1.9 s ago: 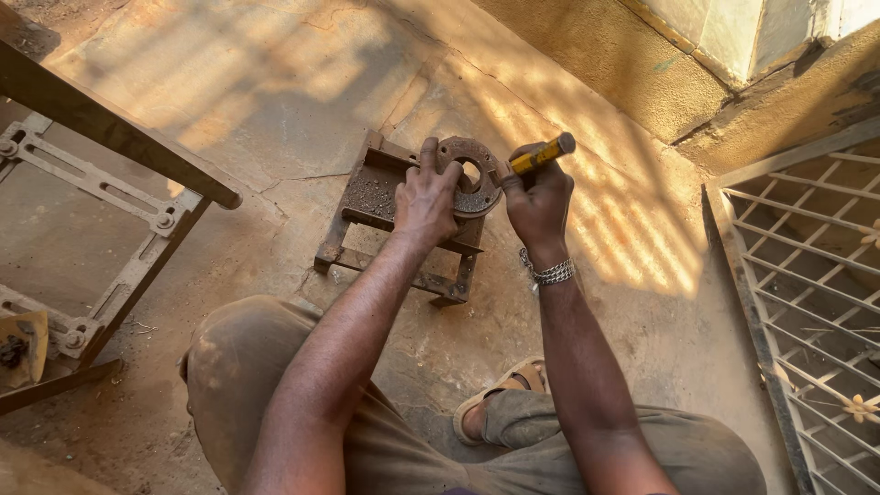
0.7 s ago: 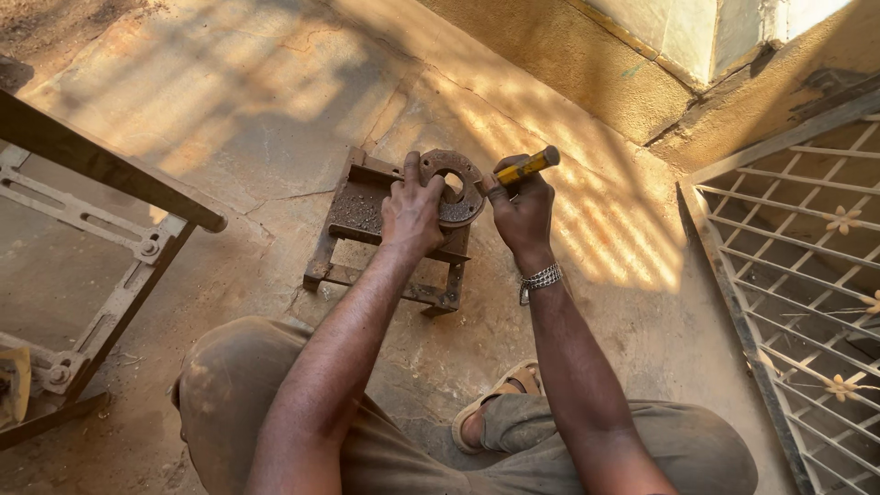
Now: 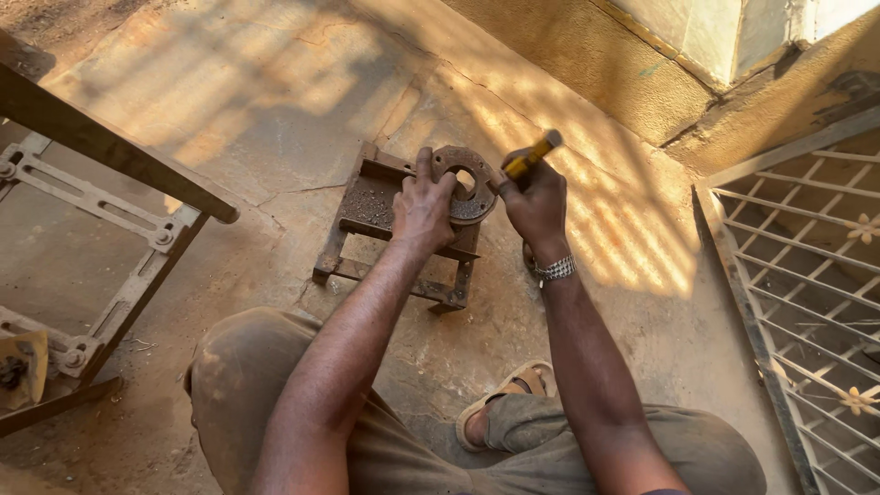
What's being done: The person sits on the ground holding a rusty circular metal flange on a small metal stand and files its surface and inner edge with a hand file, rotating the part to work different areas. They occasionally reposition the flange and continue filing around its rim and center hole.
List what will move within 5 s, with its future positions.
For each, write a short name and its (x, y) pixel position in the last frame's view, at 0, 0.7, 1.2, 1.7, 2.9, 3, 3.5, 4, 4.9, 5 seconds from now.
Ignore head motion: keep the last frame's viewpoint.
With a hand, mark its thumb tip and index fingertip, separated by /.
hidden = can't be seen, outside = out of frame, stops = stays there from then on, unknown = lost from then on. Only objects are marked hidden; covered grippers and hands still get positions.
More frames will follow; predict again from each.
rusty circular metal flange: (461, 183) (461, 183) (461, 189) (462, 194) (441, 196) (444, 198) (450, 191) (454, 184) stops
yellow metal chisel: (525, 161) (528, 157) (506, 198) (524, 189) (532, 243) (531, 237) (539, 226) (503, 193) (519, 199) (507, 195)
left hand: (432, 218)/(447, 188) (432, 221)/(446, 189) (445, 222)/(455, 192) (439, 231)/(454, 204) (433, 239)/(434, 164) (438, 239)/(439, 164) (440, 250)/(447, 190) (461, 230)/(443, 182) stops
right hand: (490, 174)/(499, 169) (491, 174)/(502, 167) (485, 198)/(494, 191) (494, 192)/(502, 200) (508, 242)/(504, 246) (511, 234)/(504, 237) (535, 225)/(523, 217) (486, 192)/(503, 182) (498, 195)/(509, 187) (487, 198)/(496, 191)

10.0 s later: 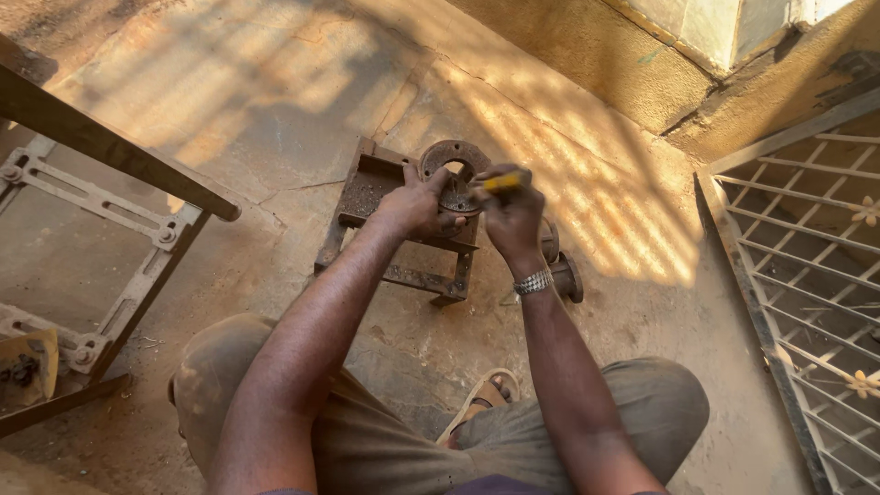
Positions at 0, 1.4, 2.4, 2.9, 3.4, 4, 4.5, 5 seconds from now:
yellow metal chisel: (496, 183) (510, 173) (502, 186) (500, 181) (503, 182) (522, 194) stops
right hand: (482, 179)/(485, 173) (488, 172)/(496, 160) (487, 185)/(491, 175) (483, 186)/(490, 173) (486, 194)/(494, 183) (494, 185)/(507, 175) (500, 185)/(512, 175) (496, 184)/(504, 175)

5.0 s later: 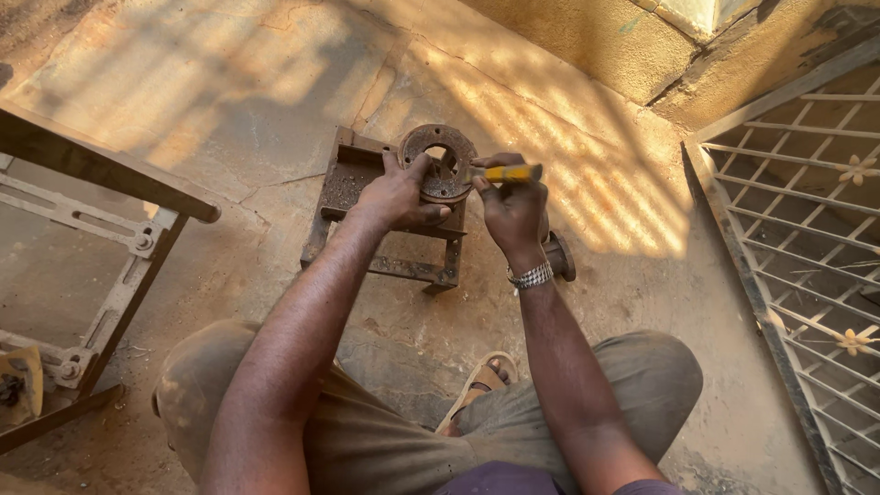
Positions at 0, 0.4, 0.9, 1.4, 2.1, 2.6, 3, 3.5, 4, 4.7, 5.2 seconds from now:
yellow metal chisel: (505, 173) (514, 168) (511, 169) (508, 161) (511, 159) (505, 157) (496, 153) (509, 163) stops
right hand: (478, 168)/(486, 157) (483, 166)/(494, 153) (480, 165)/(491, 154) (478, 159)/(489, 149) (478, 155)/(488, 145) (474, 149)/(483, 140) (468, 163)/(473, 152) (478, 164)/(486, 154) (476, 160)/(480, 151) (473, 170)/(478, 158) (472, 167)/(477, 156)

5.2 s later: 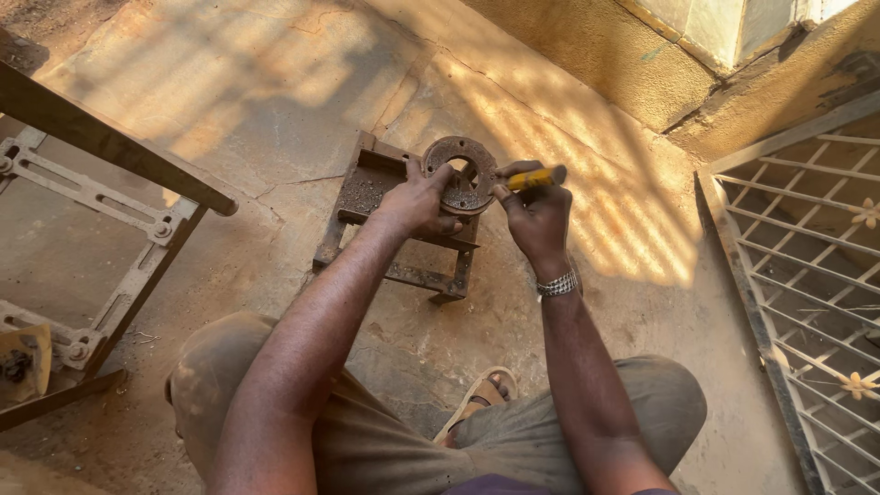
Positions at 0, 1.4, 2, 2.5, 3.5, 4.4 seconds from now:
yellow metal chisel: (528, 179) (500, 203) (431, 186) (415, 173) (461, 188) (456, 186)
left hand: (457, 231)/(448, 170) (509, 224)/(504, 187) (443, 186)/(435, 172) (438, 171)/(412, 154) (478, 191)/(473, 178) (473, 188)/(467, 175)
right hand: (493, 183)/(499, 173) (494, 218)/(497, 199) (607, 223)/(541, 217) (467, 268)/(492, 201) (459, 252)/(498, 191) (449, 227)/(451, 202)

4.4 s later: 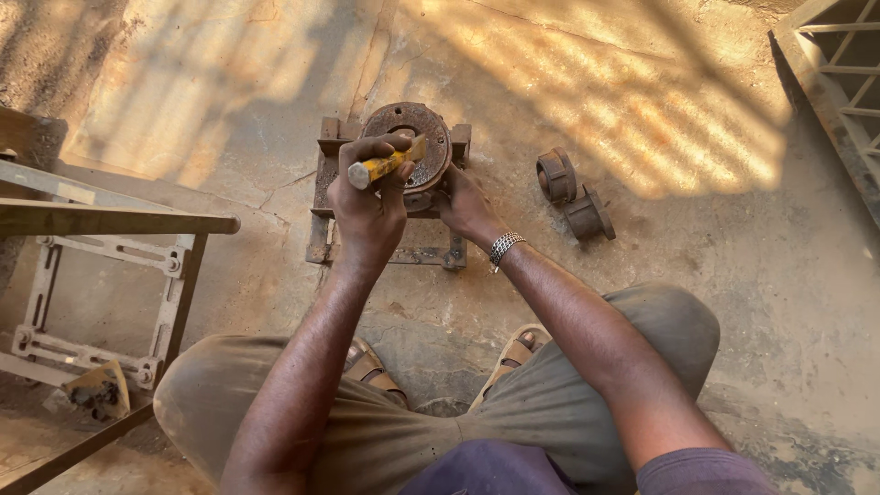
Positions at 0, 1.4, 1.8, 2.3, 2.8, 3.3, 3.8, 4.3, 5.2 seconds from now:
yellow metal chisel: (386, 162) (394, 129) (398, 147) (391, 152) (379, 124) (376, 121) (400, 142) (403, 146) (402, 134)
left hand: (409, 158)/(393, 147) (415, 128)/(411, 118) (411, 143)/(410, 134) (402, 148)/(400, 141) (398, 127)/(379, 119) (402, 124)/(386, 117) (427, 142)/(414, 132) (430, 147)/(416, 140) (429, 137)/(412, 127)
right hand: (433, 193)/(429, 165) (431, 190)/(428, 157) (431, 189)/(430, 144) (427, 185)/(428, 143) (428, 189)/(429, 142) (429, 188)/(430, 140) (425, 185)/(425, 139) stops

